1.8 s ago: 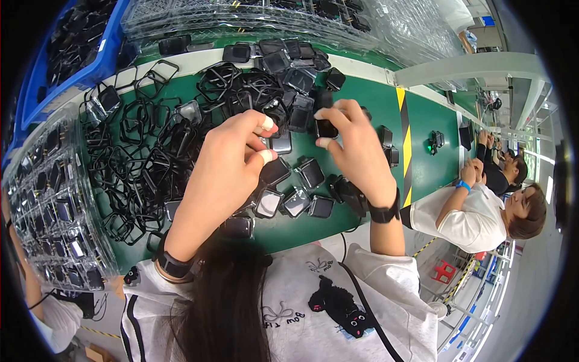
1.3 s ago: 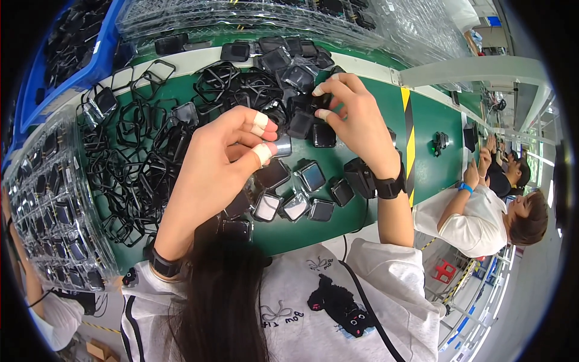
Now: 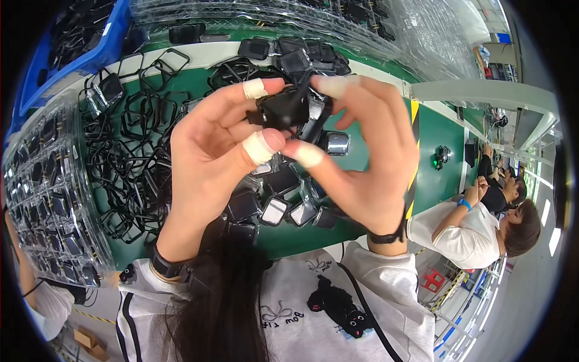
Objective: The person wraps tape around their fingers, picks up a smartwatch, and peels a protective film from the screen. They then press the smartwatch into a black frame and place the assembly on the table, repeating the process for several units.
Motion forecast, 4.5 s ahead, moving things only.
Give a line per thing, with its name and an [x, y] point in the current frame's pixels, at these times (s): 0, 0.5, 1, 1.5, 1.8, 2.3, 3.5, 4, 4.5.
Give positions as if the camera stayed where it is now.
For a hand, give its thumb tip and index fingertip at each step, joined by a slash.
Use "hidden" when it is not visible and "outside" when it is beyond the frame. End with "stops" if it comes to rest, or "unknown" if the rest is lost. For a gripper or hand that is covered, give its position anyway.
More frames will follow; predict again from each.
black smartwatch body: [282, 110] [290, 123] [309, 117] [247, 76] [256, 88] [261, 93] [306, 133] [303, 129] [296, 128]
black watch cover with film: hidden hidden hidden hidden [322, 120] [309, 110] [305, 133] [302, 129] [295, 128]
left hand: [270, 132]/[269, 79] [290, 146]/[288, 88] [289, 134]/[305, 92] [232, 90]/[237, 50] [243, 100]/[249, 63] [247, 106]/[251, 71] [289, 165]/[299, 101] [293, 157]/[291, 101] [281, 143]/[282, 110]
right hand: [293, 141]/[319, 91] [307, 113]/[315, 98] [326, 98]/[328, 81] [328, 127]/[325, 100] [314, 140]/[318, 116] [323, 153]/[313, 136] [318, 134]/[332, 110] [308, 136]/[324, 103] [299, 148]/[306, 116]

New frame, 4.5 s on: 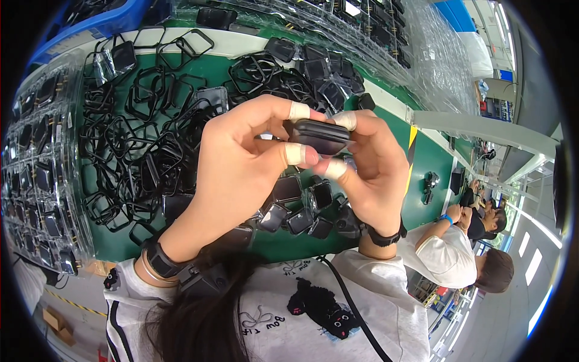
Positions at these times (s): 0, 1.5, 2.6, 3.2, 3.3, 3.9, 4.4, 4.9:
black smartwatch body: [319, 137] [318, 159] [318, 152] [330, 162] [323, 154] [345, 180] [383, 152] hidden
black smartwatch body: hidden hidden hidden hidden hidden hidden [355, 172] [276, 148]
black watch cover with film: [319, 137] [318, 159] [318, 152] [330, 162] [323, 154] [345, 180] [383, 152] hidden
left hand: [303, 149]/[312, 117] [301, 167]/[313, 111] [315, 168]/[316, 122] [317, 173]/[322, 139] [311, 171]/[317, 125] [333, 182]/[353, 167] [351, 177]/[353, 166] [289, 171]/[264, 117]
right hand: [318, 157]/[332, 127] [354, 186]/[354, 147] [330, 173]/[345, 141] [337, 176]/[349, 147] [338, 178]/[357, 138] [360, 184]/[369, 170] [378, 169]/[383, 149] [321, 102]/[320, 88]

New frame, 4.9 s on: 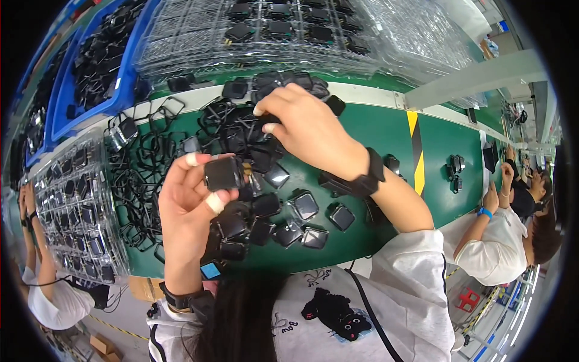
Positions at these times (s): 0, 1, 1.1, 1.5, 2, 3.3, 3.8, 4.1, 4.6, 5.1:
black smartwatch body: [223, 174] [213, 176] [212, 175] [239, 153] [267, 170] [313, 215] [310, 197] [321, 189] [374, 161] hidden
black smartwatch body: hidden hidden hidden hidden hidden hidden hidden hidden [315, 182] [217, 175]
black watch cover with film: hidden [262, 93] [271, 95] [263, 197] [291, 212] [313, 215] [310, 197] [321, 189] [374, 161] hidden
left hand: [231, 189]/[213, 153] [195, 182]/[198, 164] [192, 181]/[194, 163] [238, 181]/[220, 139] [269, 200]/[245, 153] [287, 215]/[298, 199] [285, 202]/[301, 177] [300, 189]/[321, 171] [313, 185]/[312, 159] [224, 193]/[220, 152]
right hand: [274, 123]/[267, 112] [276, 85]/[260, 78] [282, 86]/[267, 78] [279, 184]/[285, 170] [316, 215]/[305, 205] [313, 224]/[321, 203] [316, 210]/[324, 177] [327, 192]/[333, 176] [369, 180]/[372, 150] [263, 137]/[262, 125]

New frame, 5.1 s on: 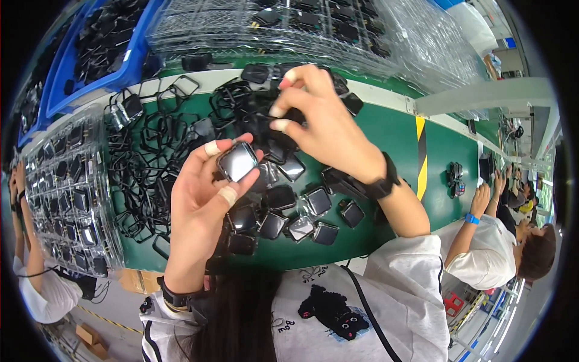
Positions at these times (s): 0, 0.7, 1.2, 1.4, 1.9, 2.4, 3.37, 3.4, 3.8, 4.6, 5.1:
black smartwatch body: [237, 162] [267, 168] [269, 166] [264, 160] [236, 149] [262, 152] [308, 182] [308, 182] [296, 191] [316, 213] [323, 209]
black watch cover with film: hidden hidden hidden hidden [300, 75] [324, 212] [316, 195] [316, 194] [313, 187] [316, 213] [323, 209]
left hand: [245, 182]/[240, 138] [267, 185]/[268, 149] [267, 186]/[265, 150] [258, 171]/[256, 143] [232, 160]/[227, 125] [253, 168]/[247, 121] [297, 191]/[308, 156] [297, 192]/[308, 156] [301, 207]/[299, 166] [304, 210]/[306, 198] [291, 201]/[310, 186]
right hand: [282, 127]/[284, 114] [293, 189]/[274, 156] [292, 181]/[279, 158] [284, 172]/[270, 143] [313, 78]/[298, 74] [332, 219]/[344, 222] [327, 190]/[324, 174] [326, 190]/[323, 174] [313, 199]/[311, 172] [327, 223]/[329, 196] [321, 201]/[324, 191]

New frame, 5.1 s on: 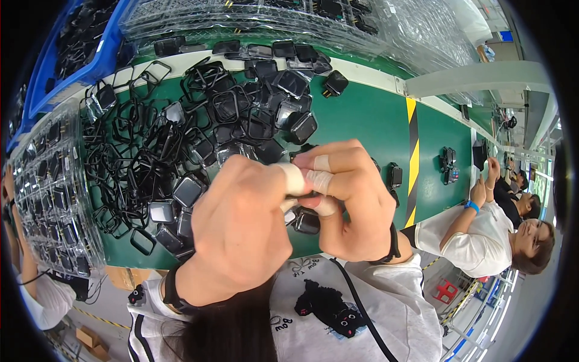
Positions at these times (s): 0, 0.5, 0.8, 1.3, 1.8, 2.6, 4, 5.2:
black smartwatch body: [303, 195] [371, 143] [375, 146] hidden hidden hidden hidden hidden
black smartwatch body: hidden [329, 156] [327, 157] [262, 158] [239, 127] [222, 131] [266, 140] [296, 164]
black watch cover with film: [303, 195] [371, 143] [375, 146] hidden hidden hidden hidden hidden
black watch cover with film: hidden hidden hidden hidden hidden [294, 82] [285, 196] [296, 164]
left hand: [269, 187]/[288, 168] [324, 195]/[334, 173] [313, 187]/[321, 162] [239, 149]/[262, 138] [221, 143]/[225, 106] [216, 143]/[209, 106] [257, 169]/[244, 103] [272, 172]/[274, 142]
right hand: [304, 187]/[306, 175] [383, 136]/[382, 128] [393, 173]/[404, 157] [295, 96]/[287, 77] [278, 119]/[274, 106] [312, 81]/[295, 55] [310, 193]/[307, 190] [294, 178]/[302, 149]

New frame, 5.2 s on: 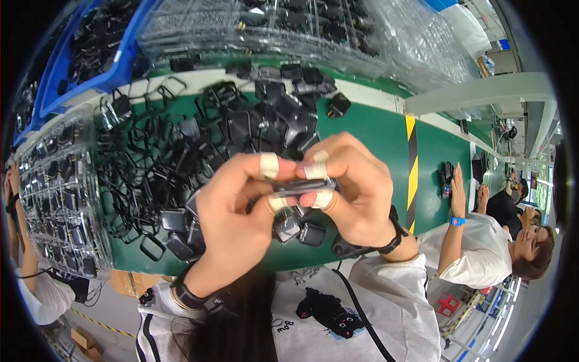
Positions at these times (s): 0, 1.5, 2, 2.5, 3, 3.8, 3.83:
black smartwatch body: [303, 187] [391, 182] [398, 190] [398, 190] [398, 190] hidden hidden
black smartwatch body: hidden [344, 219] [346, 224] [242, 175] [241, 178] [241, 171] [242, 170]
black watch cover with film: [303, 187] [392, 180] [398, 189] [398, 189] [398, 189] hidden hidden
left hand: [281, 193]/[285, 167] [329, 233]/[341, 226] [335, 233]/[345, 214] [237, 189]/[238, 155] [242, 194]/[244, 155] [237, 186]/[236, 154] [238, 186]/[237, 153]
right hand: [300, 199]/[308, 175] [404, 186]/[409, 177] [376, 228]/[392, 207] [294, 159]/[290, 147] [256, 202]/[240, 171] [297, 90]/[289, 78] [301, 87]/[292, 75]

